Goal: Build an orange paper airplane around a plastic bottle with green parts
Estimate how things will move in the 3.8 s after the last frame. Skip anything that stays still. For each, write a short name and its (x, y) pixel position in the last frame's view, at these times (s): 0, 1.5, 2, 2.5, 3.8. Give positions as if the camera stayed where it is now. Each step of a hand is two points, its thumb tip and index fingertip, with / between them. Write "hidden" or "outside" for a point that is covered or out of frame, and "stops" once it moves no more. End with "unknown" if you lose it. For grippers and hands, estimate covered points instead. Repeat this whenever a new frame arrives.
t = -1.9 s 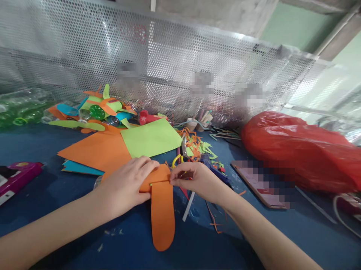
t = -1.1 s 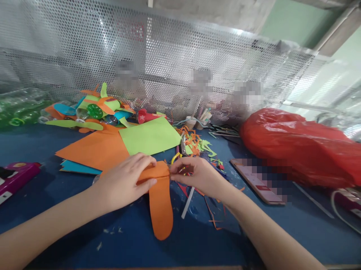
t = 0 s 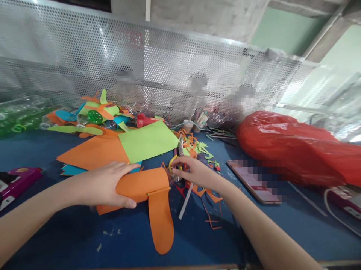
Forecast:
plastic bottle wrapped in orange paper: (135, 187) (156, 178) (150, 194) (147, 201) (138, 187)
rounded orange paper wing: (161, 220) hidden hidden (144, 159) (125, 155)
left hand: (132, 198)/(138, 164) (134, 133)/(137, 140) (128, 147)/(133, 151) (126, 167)/(139, 157) (121, 166)/(124, 163)
right hand: (174, 169)/(171, 168) (172, 186)/(153, 170) (172, 194)/(150, 176) (170, 192)/(148, 183) (157, 176)/(152, 173)

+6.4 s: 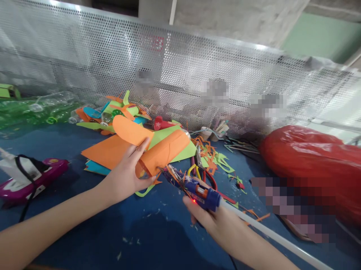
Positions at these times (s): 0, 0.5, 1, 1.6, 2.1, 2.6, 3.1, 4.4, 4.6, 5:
plastic bottle wrapped in orange paper: (162, 154) (164, 155) (164, 155) (165, 156) (165, 157) (166, 157) (171, 161) (178, 191) stops
rounded orange paper wing: (133, 132) (134, 133) (135, 133) (136, 134) (136, 134) (137, 135) (140, 139) (183, 145) (175, 162) (170, 158)
blue hot glue gun: hidden (193, 196) (197, 194) (197, 197) (199, 196) (201, 195) (227, 161) hidden hidden hidden
left hand: (155, 172)/(150, 138) (155, 173)/(151, 139) (156, 174)/(151, 140) (157, 176)/(152, 141) (158, 177)/(152, 141) (158, 177)/(153, 142) (156, 177)/(153, 143) (154, 198)/(166, 170) (156, 195)/(167, 171) (155, 193)/(165, 168)

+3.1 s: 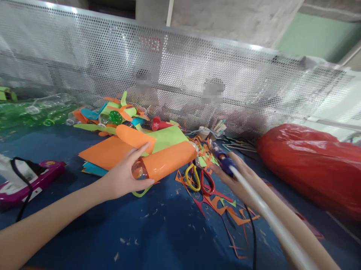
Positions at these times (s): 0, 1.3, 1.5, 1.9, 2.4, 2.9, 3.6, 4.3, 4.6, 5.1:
plastic bottle wrapped in orange paper: (167, 160) (174, 190) (174, 191) (174, 192) (174, 193) (174, 197) (175, 194) (166, 157) (148, 142) (144, 142)
rounded orange paper wing: (136, 140) (178, 145) (170, 162) (166, 158) (165, 160) (162, 161) (160, 162) (144, 129) (126, 121) (126, 121)
blue hot glue gun: (222, 160) hidden hidden hidden hidden hidden hidden (222, 184) stops
left hand: (153, 177)/(150, 144) (150, 198)/(163, 170) (152, 195)/(164, 171) (151, 193)/(161, 168) (152, 194)/(161, 170) (154, 176)/(164, 172) (150, 213)/(168, 177) (143, 159)/(149, 145) (133, 145)/(128, 132) (135, 145)/(134, 132)
right hand: (213, 167)/(215, 162) (173, 165)/(169, 157) (163, 177)/(160, 173) (162, 178)/(161, 173) (162, 181)/(160, 174) (162, 182)/(162, 178) (168, 163)/(166, 161) unknown

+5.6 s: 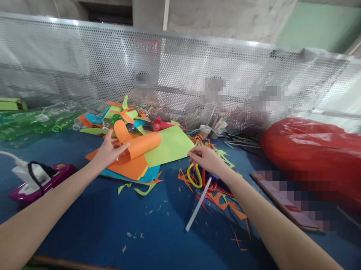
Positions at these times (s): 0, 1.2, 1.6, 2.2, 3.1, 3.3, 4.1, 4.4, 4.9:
plastic bottle wrapped in orange paper: (141, 146) (142, 147) (142, 147) (142, 147) (141, 144) (143, 144) (159, 143) (168, 147) (167, 147)
rounded orange paper wing: (122, 133) (126, 133) (126, 133) (126, 133) (120, 128) (122, 127) (139, 124) hidden hidden
rounded orange paper wing: hidden hidden (193, 223) (185, 156) (169, 218) (169, 214) (172, 189) (174, 184) (175, 182)
right hand: (189, 154)/(189, 157) (196, 154)/(195, 156) (191, 152)/(191, 155) (194, 143)/(190, 145) (167, 190)/(162, 187) (168, 187)/(161, 184) (174, 166)/(172, 159) (173, 160)/(177, 155) (172, 158)/(177, 157)

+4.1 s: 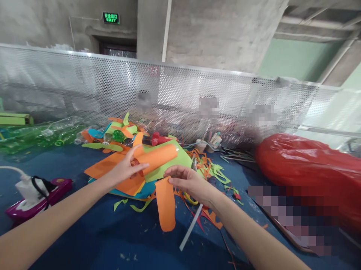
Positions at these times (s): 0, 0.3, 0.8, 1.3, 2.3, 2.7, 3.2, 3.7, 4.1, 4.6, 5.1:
plastic bottle wrapped in orange paper: (155, 158) (163, 162) (162, 162) (162, 162) (158, 163) (159, 165) (159, 165) (160, 165) (160, 165) (155, 169) (157, 169)
rounded orange paper wing: (138, 141) hidden hidden hidden (135, 150) (134, 151) (135, 152) (135, 152) (134, 151) (133, 152) (135, 154)
rounded orange paper wing: (166, 204) (168, 199) (170, 198) (170, 193) (173, 191) (175, 190) (175, 191) (174, 190) (174, 190) (171, 198) (170, 203)
left hand: (149, 164)/(142, 147) (153, 164)/(152, 160) (156, 180)/(152, 159) (152, 170)/(150, 159) (150, 170)/(146, 155) (150, 171)/(146, 157) (151, 171)/(148, 158) (152, 173)/(150, 161) (152, 174)/(149, 159) (150, 179)/(145, 164) (152, 179)/(139, 162)
right hand: (168, 180)/(167, 174) (167, 175)/(171, 170) (166, 173)/(172, 172) (166, 173)/(172, 171) (166, 173)/(171, 172) (167, 172)/(172, 172) (168, 173)/(172, 173) (168, 173)/(171, 173) (168, 172)/(171, 173) (166, 174)/(169, 176) (165, 176)/(168, 177)

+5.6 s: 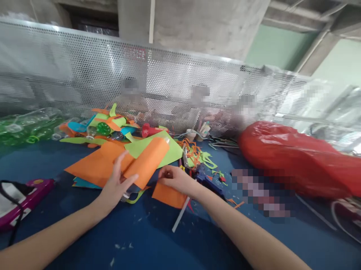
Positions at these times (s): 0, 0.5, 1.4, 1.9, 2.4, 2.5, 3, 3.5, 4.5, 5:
plastic bottle wrapped in orange paper: (147, 162) (149, 165) (147, 146) (148, 146) (149, 147) (149, 147) (149, 147) (149, 147) (149, 147) hidden
rounded orange paper wing: (116, 151) (122, 151) (124, 137) (126, 138) (127, 139) (127, 139) (128, 140) (127, 139) (129, 141) hidden
rounded orange paper wing: (169, 195) (167, 200) stops
blue hot glue gun: (208, 183) (204, 179) (178, 168) (176, 174) (174, 172) (174, 172) (173, 172) (172, 169) (204, 174) (200, 171)
left hand: (137, 171)/(128, 151) (141, 168)/(137, 154) (143, 149)/(136, 141) (144, 149)/(140, 144) stops
right hand: (156, 181)/(158, 180) (212, 189)/(208, 185) (170, 169)/(167, 172) (168, 177)/(167, 177) (165, 175)/(165, 174) (165, 174)/(165, 174) (164, 173)/(165, 180) (166, 170)/(168, 178) (209, 175)/(204, 170) (158, 190)/(148, 190)

